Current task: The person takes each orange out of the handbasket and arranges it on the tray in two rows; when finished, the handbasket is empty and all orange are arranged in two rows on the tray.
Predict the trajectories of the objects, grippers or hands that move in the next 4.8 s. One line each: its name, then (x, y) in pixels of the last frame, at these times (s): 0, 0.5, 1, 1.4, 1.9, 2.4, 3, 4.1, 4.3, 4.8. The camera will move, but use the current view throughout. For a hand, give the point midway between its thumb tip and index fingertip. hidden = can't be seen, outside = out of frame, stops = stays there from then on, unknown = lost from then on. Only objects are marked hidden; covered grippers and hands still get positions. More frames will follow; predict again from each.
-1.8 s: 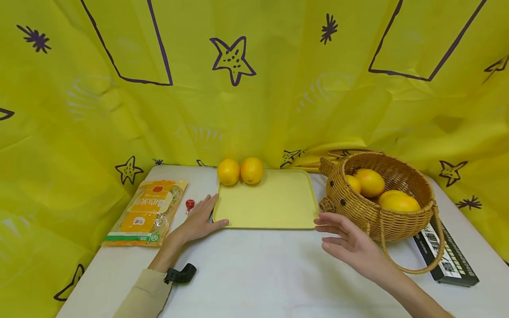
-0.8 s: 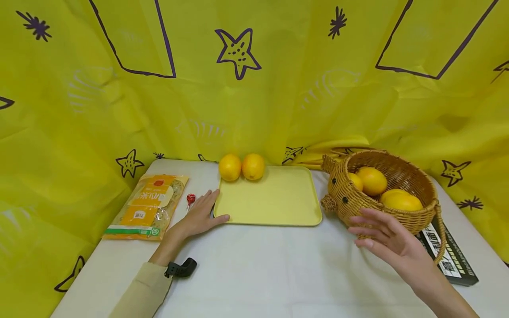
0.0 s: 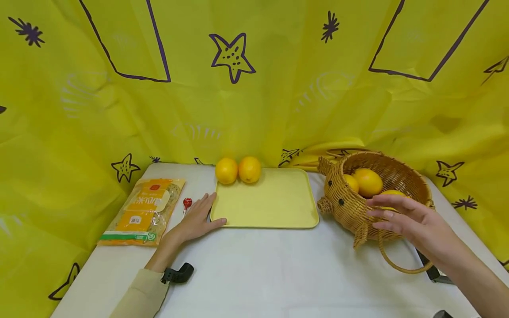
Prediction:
right hand: (384, 207) (382, 172) (385, 147) (367, 161) (359, 166) (358, 167) (357, 166) (352, 171) (352, 169) (348, 174)

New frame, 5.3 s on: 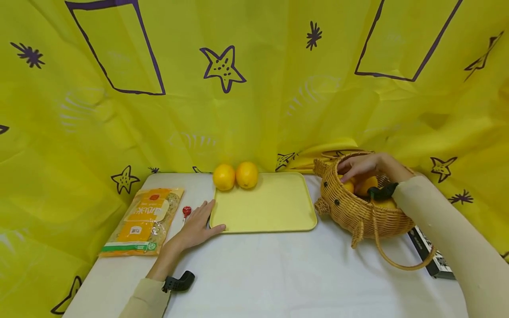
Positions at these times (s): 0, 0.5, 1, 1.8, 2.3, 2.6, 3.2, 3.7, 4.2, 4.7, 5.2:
orange: (348, 186) (348, 186) (349, 180) (363, 140) (340, 147) (327, 151) (308, 165) (296, 170) (293, 175) (284, 178) (276, 182)
right hand: (340, 180) (341, 183) (347, 175) (375, 130) (355, 138) (342, 142) (318, 158) (306, 166) (301, 175) (292, 175) (282, 179)

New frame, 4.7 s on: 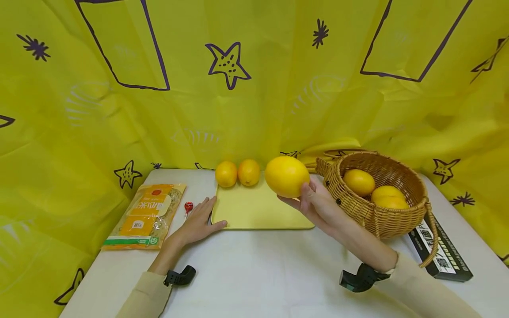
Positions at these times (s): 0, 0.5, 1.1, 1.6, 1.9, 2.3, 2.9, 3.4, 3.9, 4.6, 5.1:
orange: (287, 177) (279, 180) (277, 179) (275, 172) stops
right hand: (296, 173) (285, 178) (282, 177) (281, 169) (281, 170) (279, 169) (278, 168) (278, 169) (280, 166) (298, 161) (345, 137)

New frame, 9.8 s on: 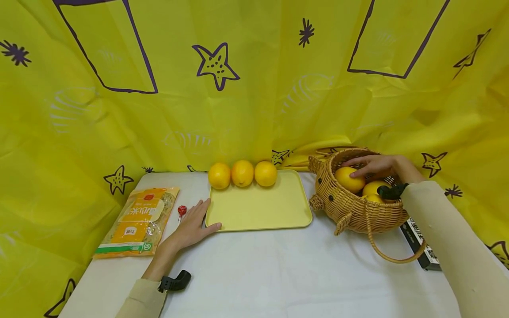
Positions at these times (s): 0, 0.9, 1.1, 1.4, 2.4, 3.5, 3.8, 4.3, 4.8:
orange: (349, 179) (349, 181) (349, 181) (349, 181) (359, 162) (292, 187) (287, 187) (288, 174) (288, 174)
right hand: (352, 172) (350, 173) (349, 174) (350, 175) (362, 152) (301, 178) (295, 178) (296, 166) (297, 165)

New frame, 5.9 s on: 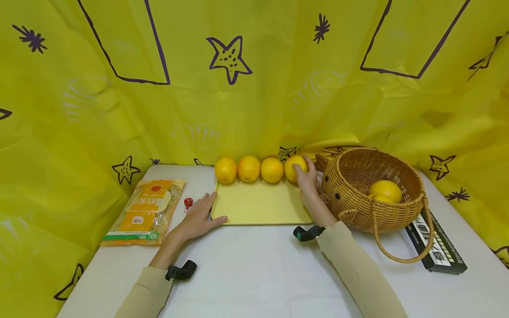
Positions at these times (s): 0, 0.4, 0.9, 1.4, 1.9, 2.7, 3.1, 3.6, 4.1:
right hand: (304, 159) (302, 159) (300, 158) (300, 158) (299, 155) (321, 203) (325, 206) (335, 199) (351, 189)

